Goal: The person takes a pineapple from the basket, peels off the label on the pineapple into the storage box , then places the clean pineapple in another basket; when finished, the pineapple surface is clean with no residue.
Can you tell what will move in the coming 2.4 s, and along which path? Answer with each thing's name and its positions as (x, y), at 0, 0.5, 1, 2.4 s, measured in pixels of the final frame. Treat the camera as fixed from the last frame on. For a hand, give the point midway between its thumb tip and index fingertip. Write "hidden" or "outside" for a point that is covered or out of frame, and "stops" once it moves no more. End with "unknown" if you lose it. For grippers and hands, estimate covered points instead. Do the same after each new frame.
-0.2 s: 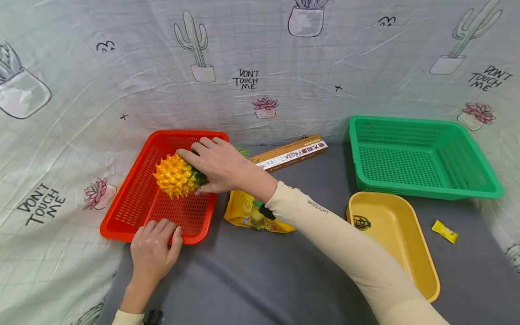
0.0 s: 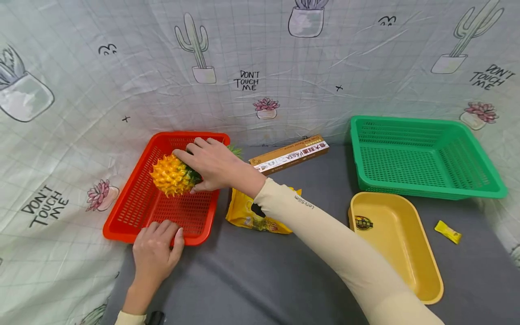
yellow pineapple with green crown: (175, 174) (168, 185) (169, 189) (173, 194)
right hand: (179, 174) (171, 184) (172, 188) (193, 190)

